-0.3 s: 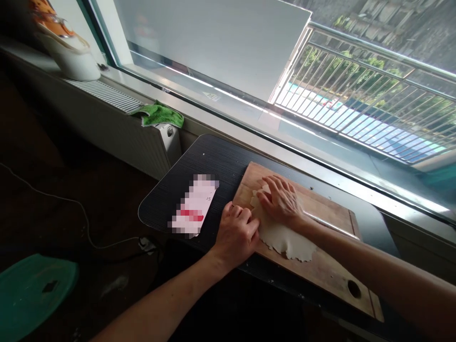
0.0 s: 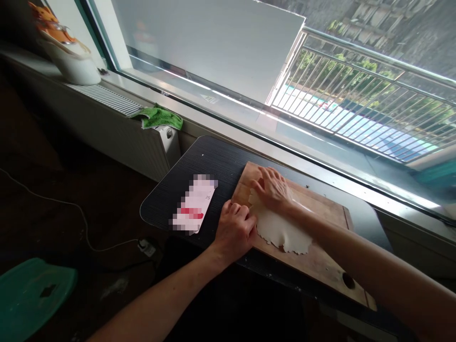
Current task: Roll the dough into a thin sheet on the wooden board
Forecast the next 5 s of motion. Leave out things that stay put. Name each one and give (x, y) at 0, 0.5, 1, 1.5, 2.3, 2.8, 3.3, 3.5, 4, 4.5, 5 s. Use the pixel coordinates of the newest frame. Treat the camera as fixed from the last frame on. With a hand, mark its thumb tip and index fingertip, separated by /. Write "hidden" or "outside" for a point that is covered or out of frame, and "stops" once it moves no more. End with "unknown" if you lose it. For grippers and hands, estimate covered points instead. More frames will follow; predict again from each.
rolling pin with red label: (299, 205) (297, 206) (301, 197) (303, 192) (306, 210) (303, 212) (303, 211) (303, 203) (300, 212) stops
left hand: (254, 221)/(255, 222) (253, 221)/(256, 221) (253, 221)/(257, 220) (253, 221)/(257, 220) (253, 220)/(255, 221) (254, 222)/(256, 222) (254, 223)/(256, 224) (256, 208)/(255, 214) (293, 200)/(284, 184) (297, 198)/(286, 181) (295, 196)/(286, 179)
right hand: (252, 180)/(255, 167) (258, 171)/(257, 164) (256, 171)/(259, 160) (262, 159)/(266, 151) (267, 186)/(266, 190) (252, 185)/(251, 175) (251, 183)/(253, 170) (263, 162)/(261, 152) (328, 207)/(322, 200) (319, 203)/(312, 199) (318, 201)/(313, 195)

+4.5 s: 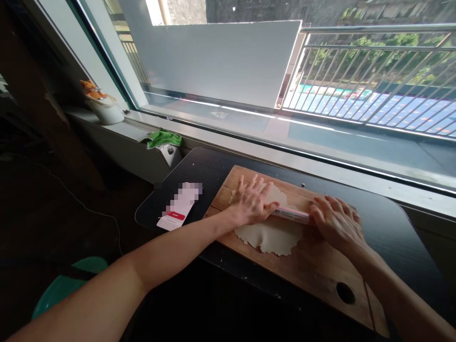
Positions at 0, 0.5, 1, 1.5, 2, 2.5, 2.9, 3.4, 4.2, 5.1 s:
rolling pin with red label: (291, 215) (290, 214) (290, 207) (287, 202) (287, 198) (290, 201) (287, 204) (288, 203) (289, 191) (309, 201)
left hand: (278, 197)/(270, 180) (277, 195)/(272, 179) (277, 188)/(270, 173) (278, 180)/(271, 166) (275, 166)/(271, 160) (278, 189)/(277, 190) (276, 192)/(280, 180) (279, 186)/(280, 174) (270, 152)/(270, 152) (254, 196)/(247, 188)
right hand: (310, 201)/(307, 198) (309, 199)/(308, 193) (308, 194)/(307, 189) (306, 187)/(306, 185) (308, 180)/(311, 177) (313, 182)/(312, 180) (303, 195)/(300, 193) (303, 193)/(301, 191) (316, 174)/(320, 172) (311, 227)/(306, 218)

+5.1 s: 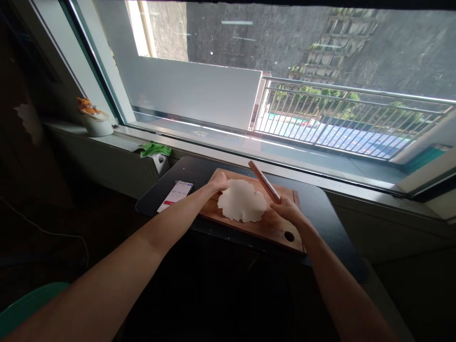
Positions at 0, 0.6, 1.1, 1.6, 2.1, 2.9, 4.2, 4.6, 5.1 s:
rolling pin with red label: (269, 187) (261, 208) (261, 197) (261, 200) (262, 202) (261, 196) stops
left hand: (233, 187)/(228, 182) (245, 181)/(245, 180) (254, 181)/(252, 174) (253, 184)/(252, 175) (253, 182)/(253, 173) (254, 177)/(251, 169) stops
right hand: (271, 203)/(269, 200) (269, 203)/(272, 207) (266, 188)/(267, 187) (265, 192)/(269, 188) (265, 192)/(268, 186) (269, 182)/(273, 180) stops

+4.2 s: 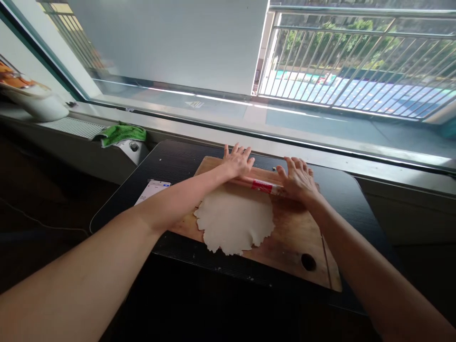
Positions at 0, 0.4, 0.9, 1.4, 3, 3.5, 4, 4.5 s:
pale dough sheet: (234, 218) (234, 218) (234, 218) (234, 218) (239, 209) (239, 206) stops
rolling pin with red label: (268, 187) (269, 189) (268, 188) (271, 184) (307, 193) stops
left hand: (254, 162)/(252, 151) (255, 162)/(254, 150) (253, 164)/(252, 151) (241, 149)/(242, 143) (233, 182)/(224, 178) unknown
right hand: (279, 170)/(283, 162) (279, 174)/(283, 165) (277, 174)/(281, 166) (275, 165)/(279, 164) (308, 198)/(309, 189) (307, 198)/(308, 191) stops

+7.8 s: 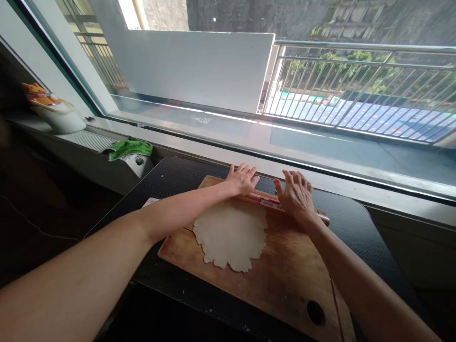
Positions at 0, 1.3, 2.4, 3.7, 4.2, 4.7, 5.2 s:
pale dough sheet: (230, 232) (230, 232) (230, 232) (243, 236) (240, 252) stops
rolling pin with red label: (278, 203) (281, 205) (278, 202) (287, 220) (283, 251) (282, 243) (284, 236)
left hand: (259, 178)/(257, 170) (259, 176)/(257, 166) (254, 163)/(252, 161) (252, 284)/(242, 269) (259, 230)/(262, 213) (259, 215)/(262, 202) (259, 202)/(261, 188)
right hand: (277, 182)/(282, 172) (272, 185)/(277, 177) (279, 176)/(286, 172) (291, 238)/(292, 229) (277, 236)/(275, 223) (272, 219)/(271, 212) (271, 212)/(273, 200)

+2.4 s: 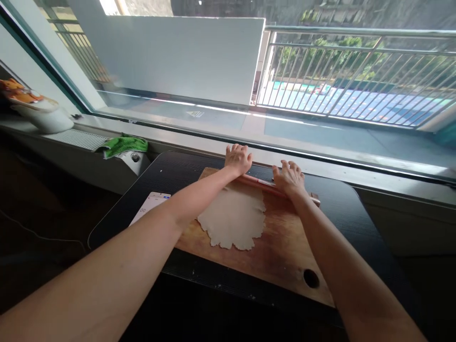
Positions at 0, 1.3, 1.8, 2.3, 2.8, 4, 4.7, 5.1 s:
pale dough sheet: (232, 216) (243, 221) (241, 235) stops
rolling pin with red label: (274, 189) (283, 203) (280, 231) (278, 224) (280, 218) (274, 208) (278, 202) (279, 205)
left hand: (250, 154)/(247, 151) (254, 260)/(244, 249) (257, 214)/(259, 199) (257, 201)/(259, 190) (257, 189)/(257, 177) (254, 184)/(254, 172) (254, 172)/(253, 161) (253, 175)/(253, 163)
right hand: (274, 165)/(280, 161) (286, 219)/(287, 211) (274, 218)/(272, 207) (269, 203)/(267, 199) (268, 198)/(269, 187) (269, 190)/(273, 181) (269, 181)/(271, 172) (268, 185)/(269, 176)

